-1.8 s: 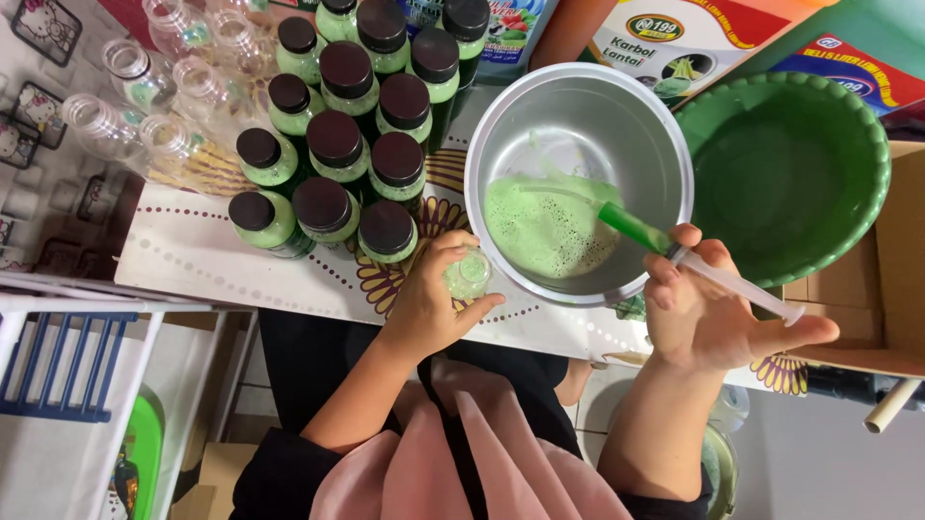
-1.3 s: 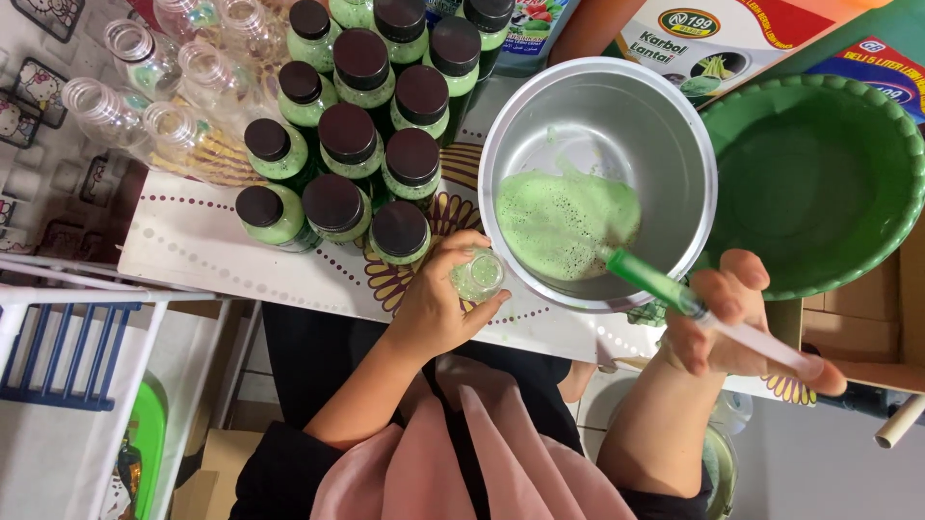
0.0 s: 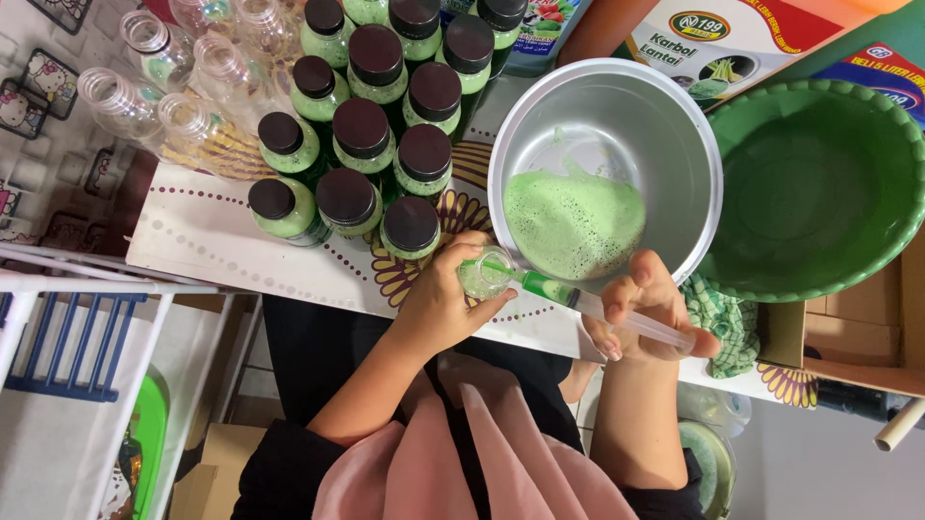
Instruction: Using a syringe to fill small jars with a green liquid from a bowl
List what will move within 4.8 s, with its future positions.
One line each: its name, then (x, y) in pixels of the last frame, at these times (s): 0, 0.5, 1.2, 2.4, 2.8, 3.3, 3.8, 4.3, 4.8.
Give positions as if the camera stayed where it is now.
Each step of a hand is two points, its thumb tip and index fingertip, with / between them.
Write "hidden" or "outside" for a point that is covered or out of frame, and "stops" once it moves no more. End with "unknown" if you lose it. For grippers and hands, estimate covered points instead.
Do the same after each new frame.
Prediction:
clear plastic syringe with tube tip: (585, 302) (571, 305) (609, 296) (602, 322) (611, 309) (586, 287) (591, 278) (723, 292) (652, 302)
left hand: (515, 290)/(481, 250) (513, 291)/(482, 252) (560, 351)/(567, 333) (633, 374)/(620, 366) (607, 377)/(598, 374) (576, 357)/(596, 350) (576, 336)/(611, 336) (507, 285)/(483, 279) (504, 281)/(469, 264)
right hand: (705, 361)/(649, 281) (649, 339)/(646, 294) (608, 309)/(650, 285) (592, 315)/(585, 300) (622, 430)/(632, 289) (550, 402)/(650, 292) (630, 387)/(662, 260) (850, 340)/(776, 255) (794, 335)/(718, 270)

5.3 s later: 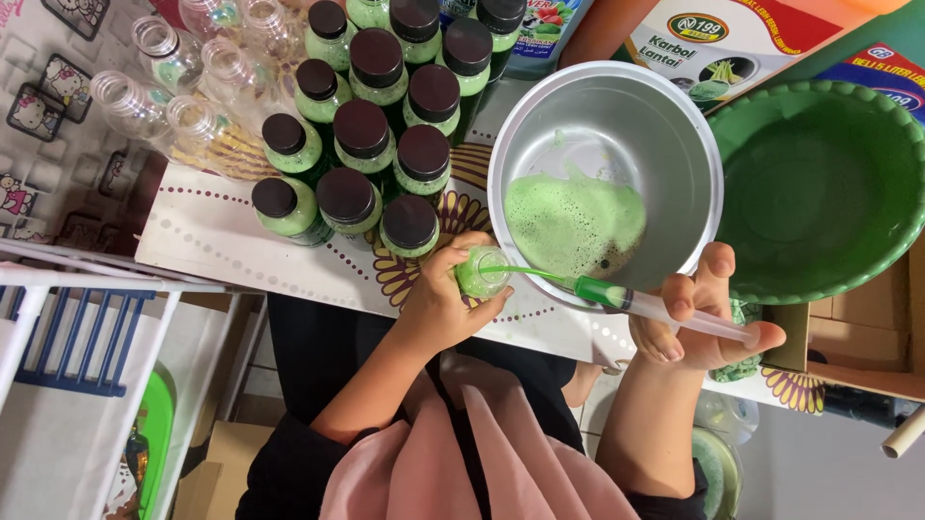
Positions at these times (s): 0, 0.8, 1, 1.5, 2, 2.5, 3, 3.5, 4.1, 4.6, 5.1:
clear plastic syringe with tube tip: (650, 305) (598, 274) (562, 267) (541, 256) (760, 250) (740, 245) (579, 237) (693, 314) (731, 257) (580, 295) (752, 282)
left hand: (506, 287)/(468, 258) (506, 298)/(467, 245) (504, 302)/(469, 242) (504, 302)/(479, 241) stops
right hand: (778, 334)/(725, 270) (640, 301)/(633, 256) (606, 278)/(575, 264) (587, 262)/(544, 257) outside/(848, 291) (861, 266)/(830, 224) (636, 224)/(614, 216) (894, 372)/(726, 348) (842, 283)/(812, 229) (648, 323)/(619, 307) (923, 326)/(808, 323)

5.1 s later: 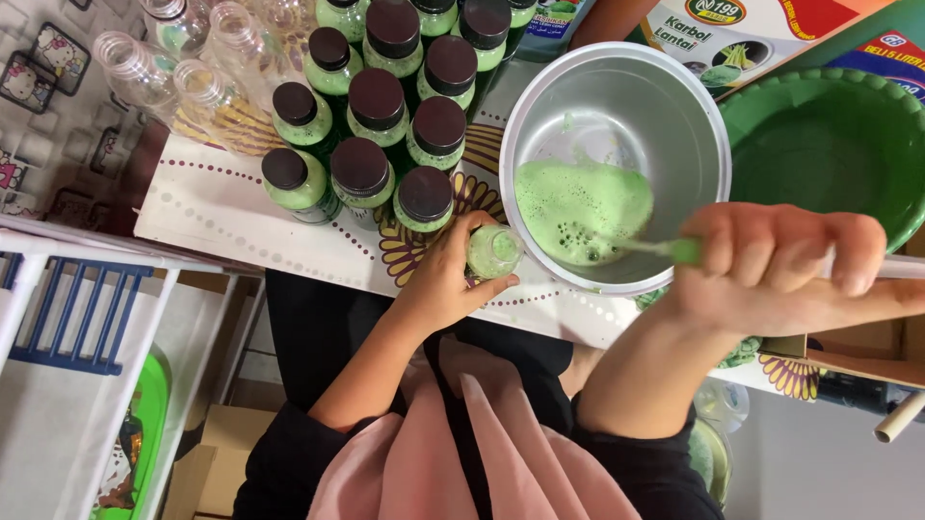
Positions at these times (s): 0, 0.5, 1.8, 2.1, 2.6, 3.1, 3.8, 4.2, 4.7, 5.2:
clear plastic syringe with tube tip: (773, 257) (771, 230) (805, 198) (766, 216) (549, 194) (674, 231) (751, 238) (604, 223) (582, 339) (714, 228)
right hand: outside/(831, 295) (876, 260)/(878, 213) outside/(815, 176) (888, 222)/(861, 169) (568, 172)/(531, 172) (801, 231)/(678, 276) (861, 263)/(839, 240) (674, 217)/(652, 214) (590, 404)/(548, 371) (780, 220)/(766, 209)

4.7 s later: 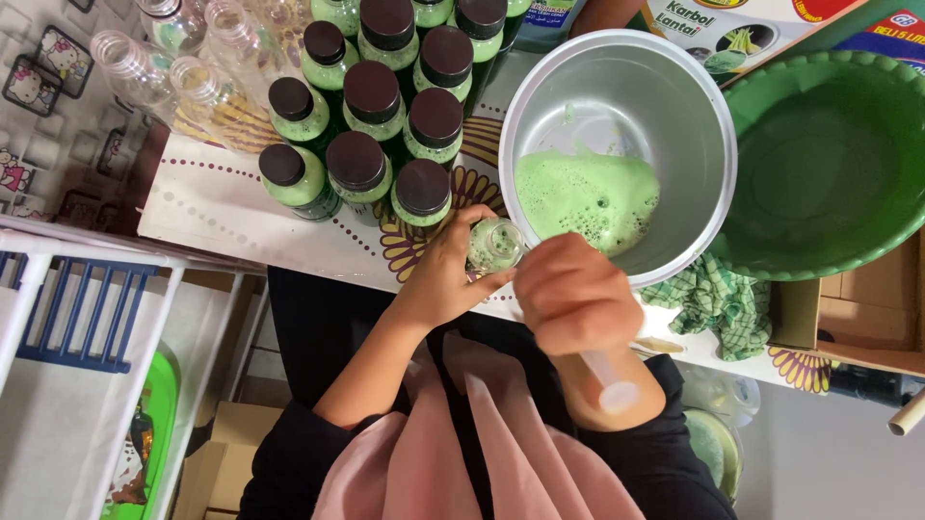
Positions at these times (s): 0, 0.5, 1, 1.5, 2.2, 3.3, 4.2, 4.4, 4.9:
clear plastic syringe with tube tip: (578, 329) (715, 215) (596, 244) (562, 304) (749, 212) (530, 254) (757, 233) (620, 216) (576, 250)
right hand: (585, 394)/(545, 363) (783, 206)/(769, 195) (655, 251)/(646, 245) (582, 381)/(544, 328) (870, 216)/(828, 193) (555, 279)/(495, 276) (846, 250)/(849, 230) (673, 189)/(659, 198) (648, 252)/(626, 244)

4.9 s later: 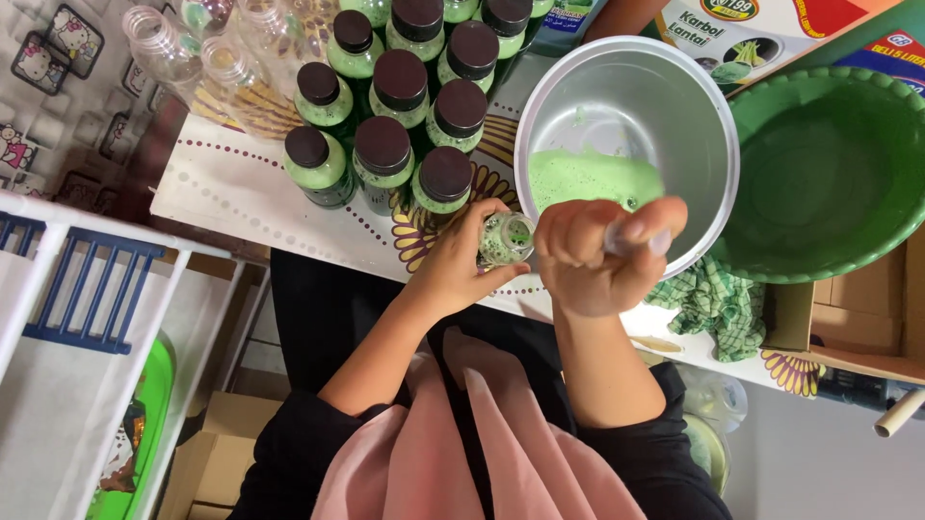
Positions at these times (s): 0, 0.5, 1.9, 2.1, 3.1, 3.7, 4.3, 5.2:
clear plastic syringe with tube tip: (593, 240) (764, 235) (661, 195) (663, 201) (812, 206) (640, 192) (632, 200) (720, 212)
right hand: (662, 243)/(642, 235) (919, 283)/(846, 251) (688, 187)/(651, 180) (702, 196)/(649, 196) outside/(858, 233) (763, 169)/(660, 212) (743, 182)/(649, 223) (823, 209)/(792, 184)

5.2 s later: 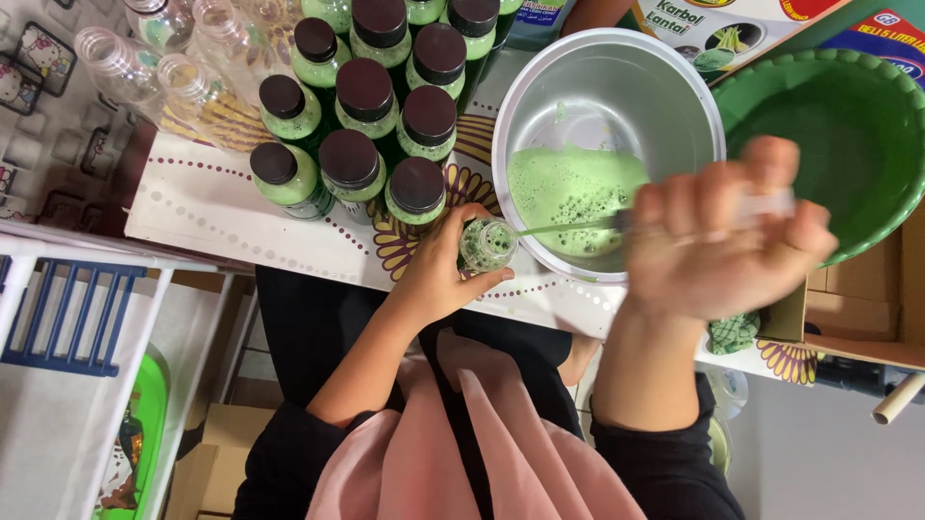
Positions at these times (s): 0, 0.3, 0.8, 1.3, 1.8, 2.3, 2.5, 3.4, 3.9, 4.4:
clear plastic syringe with tube tip: (697, 212) (696, 204) (682, 217) (689, 237) (793, 250) (631, 224) (625, 226) (606, 231) (706, 215) (673, 224)
right hand: (802, 206)/(768, 182) (746, 209)/(730, 194) (724, 220)/(700, 206) (763, 245)/(696, 234) outside/(830, 280) (759, 221)/(648, 246) (748, 221)/(646, 246) (692, 209)/(648, 226) (790, 210)/(764, 202) (742, 220)/(703, 202)

